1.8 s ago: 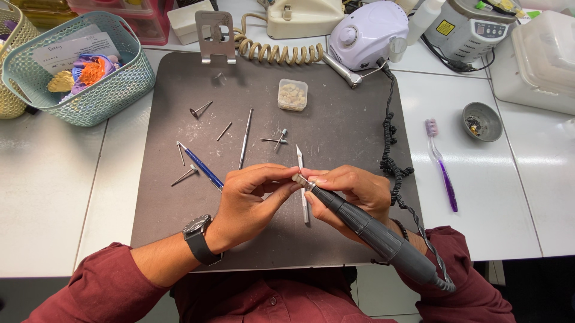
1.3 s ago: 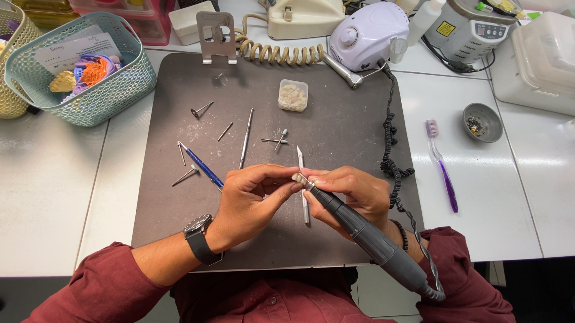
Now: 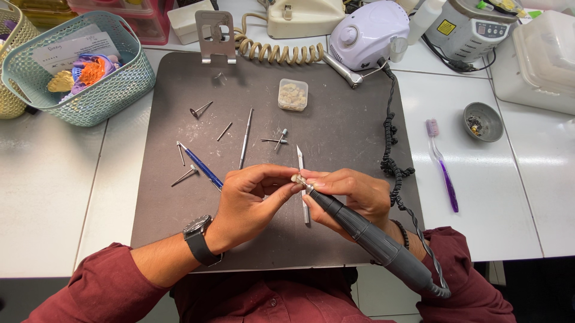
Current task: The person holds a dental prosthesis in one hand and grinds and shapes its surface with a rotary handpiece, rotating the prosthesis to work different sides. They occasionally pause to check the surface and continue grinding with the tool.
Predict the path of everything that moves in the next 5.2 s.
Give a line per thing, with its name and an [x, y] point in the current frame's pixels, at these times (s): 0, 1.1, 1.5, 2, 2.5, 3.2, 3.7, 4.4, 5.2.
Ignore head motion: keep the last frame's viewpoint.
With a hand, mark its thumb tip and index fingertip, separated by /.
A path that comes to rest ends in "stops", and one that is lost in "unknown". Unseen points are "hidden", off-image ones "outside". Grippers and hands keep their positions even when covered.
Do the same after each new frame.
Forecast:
dark gray corded rotary handpiece: [371, 239] [374, 235] [357, 252] [356, 252] [356, 253] [357, 252] [353, 255] stops
left hand: [295, 188]/[298, 173] [295, 186]/[295, 173] [297, 190]/[291, 185] [297, 190]/[290, 184] [296, 191]/[289, 186] stops

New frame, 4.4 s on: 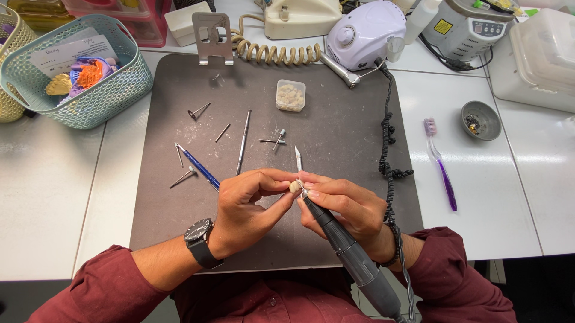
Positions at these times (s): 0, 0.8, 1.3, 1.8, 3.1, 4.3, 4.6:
dark gray corded rotary handpiece: [351, 255] [351, 255] [351, 255] [352, 254] [352, 255] [382, 228] [369, 239]
right hand: [299, 204]/[311, 193] [296, 206]/[308, 194] [298, 205]/[309, 194] [298, 203]/[310, 191] [298, 204]/[310, 192] [321, 187]/[332, 176] [307, 195]/[321, 181]

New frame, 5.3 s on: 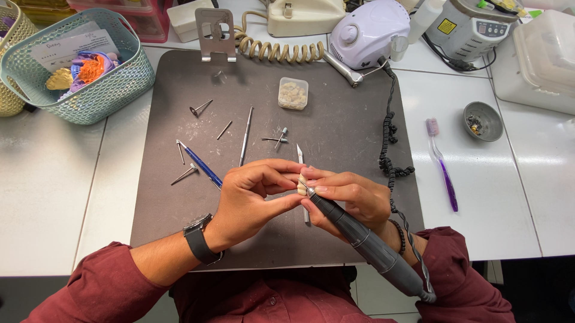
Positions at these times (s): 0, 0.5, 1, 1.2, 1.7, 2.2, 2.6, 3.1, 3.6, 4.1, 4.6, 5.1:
ivory dental bridge prosthesis: [302, 185] [294, 182] [292, 181] [293, 182] [292, 182] [293, 179] [304, 170] [304, 171] [301, 176] [295, 175] stops
dark gray corded rotary handpiece: [368, 244] [389, 216] [384, 211] [382, 213] [381, 216] [394, 200] [402, 204] [383, 213] [378, 218] [385, 211] [396, 202] [377, 231]
left hand: [300, 196]/[295, 184] [301, 193]/[293, 171] [298, 190]/[291, 172] [297, 190]/[290, 173] [296, 191]/[289, 175] [299, 191]/[290, 168] [296, 183]/[306, 161] [294, 180]/[298, 166] [294, 185]/[299, 169] [291, 180]/[292, 171] [290, 182]/[285, 175] [295, 185]/[286, 181]
right hand: [303, 200]/[319, 185] [318, 200]/[325, 187] [314, 199]/[319, 188] [314, 200]/[318, 189] [311, 198]/[317, 189] [325, 184]/[332, 176] [342, 174]/[350, 161] [321, 182]/[335, 149] [320, 184]/[335, 153] [325, 179]/[332, 153] [326, 183]/[332, 170] [310, 192]/[320, 182]

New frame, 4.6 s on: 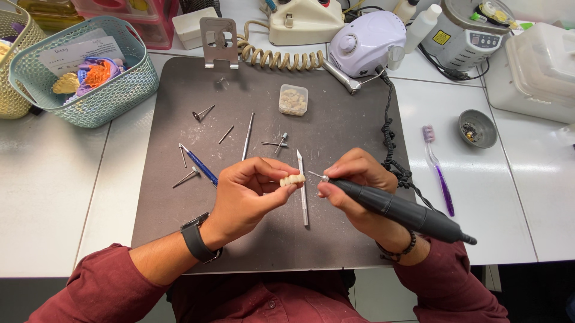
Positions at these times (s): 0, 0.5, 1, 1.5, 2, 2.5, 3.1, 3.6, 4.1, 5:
dark gray corded rotary handpiece: [394, 207] [375, 237] [364, 247] [362, 246] [382, 234] [377, 238] [376, 239] [366, 248] [359, 253] [364, 254]
left hand: [290, 187]/[285, 180] [294, 190]/[285, 186] [296, 193]/[286, 189] [294, 191]/[285, 189] [293, 189]/[289, 180] [291, 191]/[289, 180] [291, 191]/[285, 185] [292, 192]/[285, 187] [294, 192]/[282, 190] [295, 194]/[285, 192]
right hand: [325, 188]/[331, 176] [309, 197]/[319, 188] [304, 199]/[313, 189] [301, 203]/[310, 187] [314, 192]/[322, 182] [311, 202]/[318, 190] [310, 199]/[319, 187] stops

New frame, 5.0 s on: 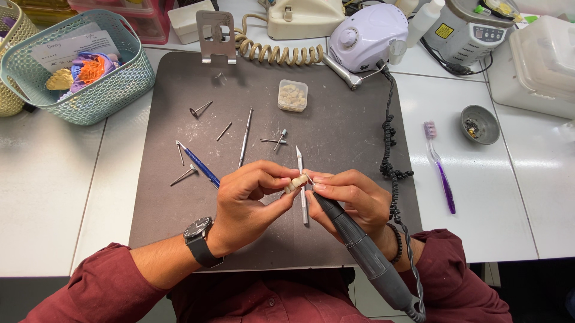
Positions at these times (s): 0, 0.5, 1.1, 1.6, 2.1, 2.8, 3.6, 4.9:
dark gray corded rotary handpiece: [364, 251] [357, 251] [356, 251] [353, 253] [369, 242] [356, 252] [355, 252] [371, 242]
left hand: [295, 191]/[285, 188] [294, 190]/[284, 188] [294, 189]/[284, 187] [293, 188]/[284, 184] [292, 186]/[293, 171] [292, 188]/[291, 178] [293, 190]/[285, 188] [290, 187]/[292, 168]

